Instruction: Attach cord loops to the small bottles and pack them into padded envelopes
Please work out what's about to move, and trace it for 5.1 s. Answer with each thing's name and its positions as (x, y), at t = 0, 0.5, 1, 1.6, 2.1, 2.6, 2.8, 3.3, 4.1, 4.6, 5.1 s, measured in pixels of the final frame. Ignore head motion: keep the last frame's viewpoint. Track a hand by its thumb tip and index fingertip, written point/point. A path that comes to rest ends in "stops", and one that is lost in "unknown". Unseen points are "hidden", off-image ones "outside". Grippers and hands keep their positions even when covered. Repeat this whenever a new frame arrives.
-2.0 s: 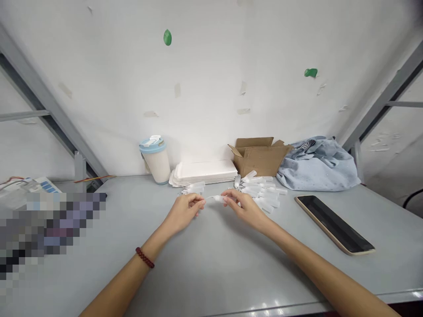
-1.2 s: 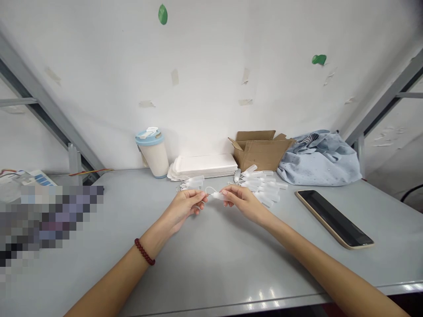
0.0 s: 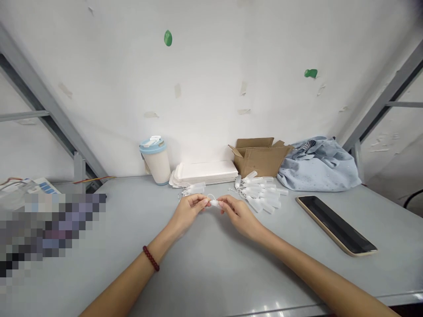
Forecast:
small clear bottle with white cap and cord loop: (217, 203) (214, 208) (204, 218) (193, 212) (196, 207) stops
small clear bottle with white cap and cord loop: hidden hidden hidden hidden hidden hidden hidden (250, 184) (221, 203) (225, 204) (223, 208)
left hand: (211, 199)/(212, 204) (195, 212)/(187, 211) (184, 188)/(189, 187) (190, 200)/(189, 203) (191, 207)/(191, 201) (190, 202)/(188, 198) (189, 199)/(186, 196) (191, 196)/(190, 196) (209, 203)/(211, 203) (209, 203)/(212, 205) (212, 205)/(213, 208)
right hand: (221, 202)/(216, 207) (218, 210)/(214, 206) (208, 222)/(202, 218) (200, 216)/(199, 216) (247, 185)/(245, 187) (260, 182)/(251, 180) (257, 183)/(251, 178) (251, 184)/(250, 182) (227, 201)/(223, 204) (227, 200)/(223, 205) (225, 203)/(221, 209)

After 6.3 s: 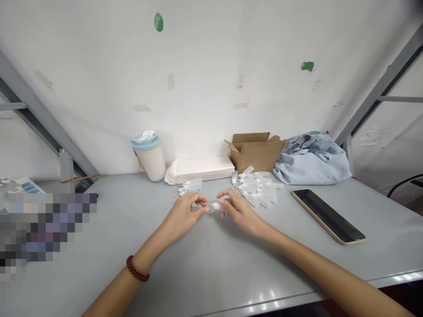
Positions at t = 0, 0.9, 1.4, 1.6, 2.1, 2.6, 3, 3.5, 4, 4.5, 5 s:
small clear bottle with white cap and cord loop: (217, 206) (216, 199) (192, 185) (192, 187) (192, 187) (192, 187) hidden hidden hidden hidden hidden
small clear bottle with white cap and cord loop: hidden hidden hidden hidden hidden hidden (243, 176) (224, 192) (220, 196) (218, 199) (217, 199)
left hand: (208, 207)/(210, 204) (203, 197)/(202, 209) (182, 186)/(179, 194) (180, 189)/(177, 196) (178, 190)/(175, 196) (177, 189)/(177, 192) (194, 191)/(194, 194) (201, 190)/(205, 195) (203, 191)/(203, 203) stops
right hand: (220, 199)/(217, 200) (222, 199)/(221, 198) (235, 187)/(232, 182) (255, 174)/(248, 168) (261, 181)/(245, 168) (259, 180)/(244, 173) (246, 178)/(238, 170) (231, 196)/(221, 188) (228, 200)/(218, 194) (226, 204)/(216, 197) (228, 205)/(215, 198)

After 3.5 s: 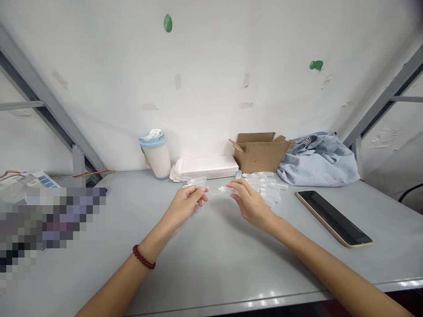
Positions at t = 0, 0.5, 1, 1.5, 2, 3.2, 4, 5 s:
small clear bottle with white cap and cord loop: (228, 190) (224, 194) (222, 197) (221, 197) (221, 197) (218, 199) (218, 204) (198, 181)
left hand: (206, 187)/(209, 193) (208, 188)/(207, 201) (210, 190)/(209, 202) (210, 190)/(209, 202) (210, 191)/(207, 205) (209, 188)/(207, 200) (213, 202)/(210, 209) (181, 177)/(182, 172)
right hand: (234, 195)/(225, 187) (232, 198)/(222, 192) (230, 203)/(220, 195) (231, 203)/(219, 196) (231, 204)/(219, 196) (229, 206)/(215, 197) (226, 208)/(216, 202) (247, 191)/(247, 188)

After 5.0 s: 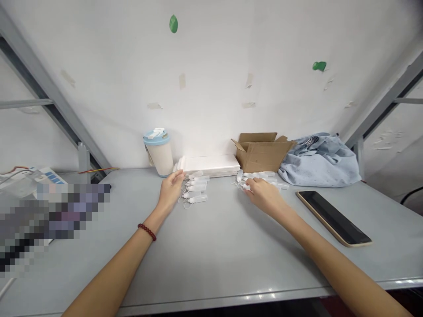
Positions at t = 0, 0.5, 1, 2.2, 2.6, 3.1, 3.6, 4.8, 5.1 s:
small clear bottle with white cap and cord loop: (248, 188) (249, 189) (242, 189) (232, 200) (231, 202) (229, 204) (228, 200) (203, 189) (202, 192)
left hand: (183, 174)/(184, 170) (198, 185)/(199, 178) (209, 194)/(213, 187) (221, 198)/(221, 206) (222, 199)/(222, 207) (224, 202)/(222, 212) (219, 195)/(221, 205) (195, 186)/(189, 195) (194, 193)/(188, 202)
right hand: (248, 189)/(248, 187) (251, 194)/(252, 193) (238, 191)/(237, 193) (231, 198)/(228, 204) (230, 199)/(227, 205) (228, 202)/(223, 207) (228, 197)/(225, 198) (237, 189)/(232, 181) (231, 191)/(232, 181)

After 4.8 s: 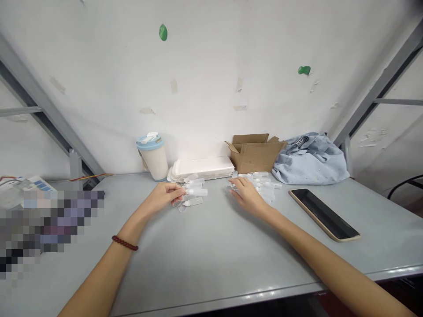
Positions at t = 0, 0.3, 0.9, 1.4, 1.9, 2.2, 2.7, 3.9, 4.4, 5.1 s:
small clear bottle with white cap and cord loop: hidden hidden hidden (242, 183) (223, 199) (219, 213) (219, 210) (226, 215) (226, 215) (222, 206)
left hand: (189, 190)/(183, 199) (188, 197)/(182, 206) (189, 195)/(179, 207) (188, 188)/(181, 201) (212, 202)/(212, 199) (223, 215)/(220, 219) (221, 211)/(216, 216) (212, 197)/(214, 204) (212, 197)/(214, 204) (214, 200)/(214, 208)
right hand: (231, 190)/(227, 183) (226, 193)/(226, 183) (227, 192)/(229, 184) (241, 180)/(238, 179) (230, 188)/(232, 193) (223, 197)/(225, 203) (216, 204)/(215, 204) (219, 206)/(218, 212) (218, 206)/(218, 213) (219, 200)/(217, 209)

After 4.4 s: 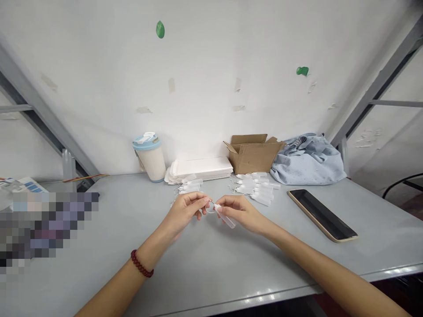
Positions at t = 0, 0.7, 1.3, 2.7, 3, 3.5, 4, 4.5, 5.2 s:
small clear bottle with white cap and cord loop: (225, 217) (221, 208) (224, 213) (224, 213) (222, 193) (225, 185) (218, 188) (216, 181) (216, 181)
left hand: (211, 198)/(213, 205) (213, 201)/(213, 209) (217, 211)/(217, 220) (218, 213)/(216, 222) (195, 187)/(195, 193) (192, 186)/(191, 193) (193, 187)/(192, 194) stops
right hand: (217, 208)/(217, 215) (218, 202)/(216, 211) (221, 209)/(219, 207) (224, 206)/(219, 205) (226, 193)/(224, 193) (227, 197)/(218, 189) (224, 198)/(218, 192) (227, 193)/(221, 186) (241, 192)/(239, 192)

